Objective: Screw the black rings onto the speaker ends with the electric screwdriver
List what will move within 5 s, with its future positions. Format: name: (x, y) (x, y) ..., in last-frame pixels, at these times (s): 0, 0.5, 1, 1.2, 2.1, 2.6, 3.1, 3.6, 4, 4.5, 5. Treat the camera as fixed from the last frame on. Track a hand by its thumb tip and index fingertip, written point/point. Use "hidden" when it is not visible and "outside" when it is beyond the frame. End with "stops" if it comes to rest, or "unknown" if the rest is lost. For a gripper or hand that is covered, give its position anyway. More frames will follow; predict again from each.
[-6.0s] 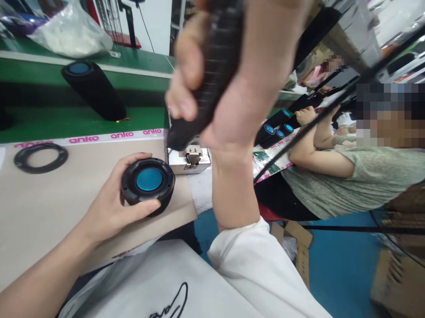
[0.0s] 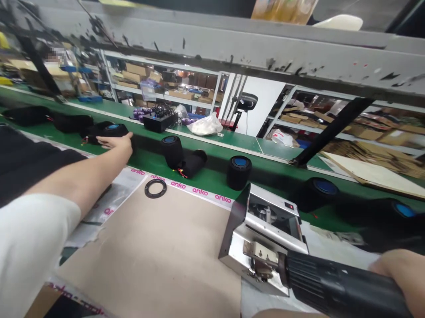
black electric screwdriver: hidden (267, 171) (155, 177) (153, 176) (157, 209) (145, 213) (148, 207) (144, 207) (145, 208) (147, 207) (154, 216)
black speaker with blue end: hidden (128, 150) (110, 215) (110, 215) (139, 228) (131, 232) (134, 230) (130, 231) (131, 232) (134, 232) (128, 237)
black plastic ring: (155, 188) (155, 188) (151, 188) (152, 187) (141, 223) (129, 230) (130, 227) (128, 229) (129, 230) (130, 229) (128, 235)

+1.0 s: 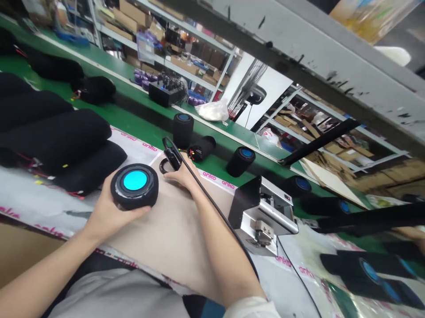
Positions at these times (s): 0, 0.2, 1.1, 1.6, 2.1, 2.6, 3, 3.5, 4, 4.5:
black electric screwdriver: (173, 155) (169, 154) (213, 190) (198, 192) (202, 187) (195, 186) (196, 187) (202, 187) (207, 195) (204, 197)
black speaker with blue end: (135, 187) (138, 187) (173, 203) (173, 206) (174, 204) (173, 205) (173, 206) (173, 206) (175, 210) (174, 210)
black plastic ring: (167, 166) (166, 165) (173, 198) (173, 204) (175, 202) (173, 203) (173, 204) (174, 203) (176, 208) (175, 208)
left hand: (148, 202)/(125, 168) (146, 204)/(130, 162) (170, 226)/(178, 176) (179, 234)/(177, 172) (178, 230)/(177, 170) (177, 228)/(176, 174) (180, 226)/(176, 182) (176, 225)/(180, 181) (177, 241)/(178, 174) (174, 251)/(177, 178)
right hand: (164, 174)/(176, 156) (163, 169)/(174, 155) (187, 224)/(196, 173) (171, 238)/(185, 178) (186, 233)/(187, 175) (186, 229)/(182, 177) (188, 231)/(182, 175) (184, 233)/(187, 176) (179, 234)/(192, 182) (177, 234)/(192, 186)

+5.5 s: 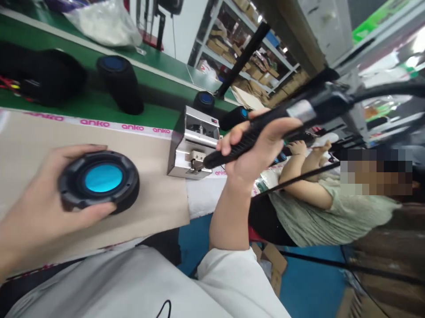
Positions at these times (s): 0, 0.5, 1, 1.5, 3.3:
black electric screwdriver: (276, 126) (247, 123) (293, 112) hidden (309, 109)
black speaker with blue end: (114, 183) (140, 182) (145, 182) stops
black plastic ring: (114, 178) (140, 177) (144, 178) stops
right hand: (281, 101)/(251, 118) (257, 104)/(228, 126) (317, 12)/(259, 91) unknown

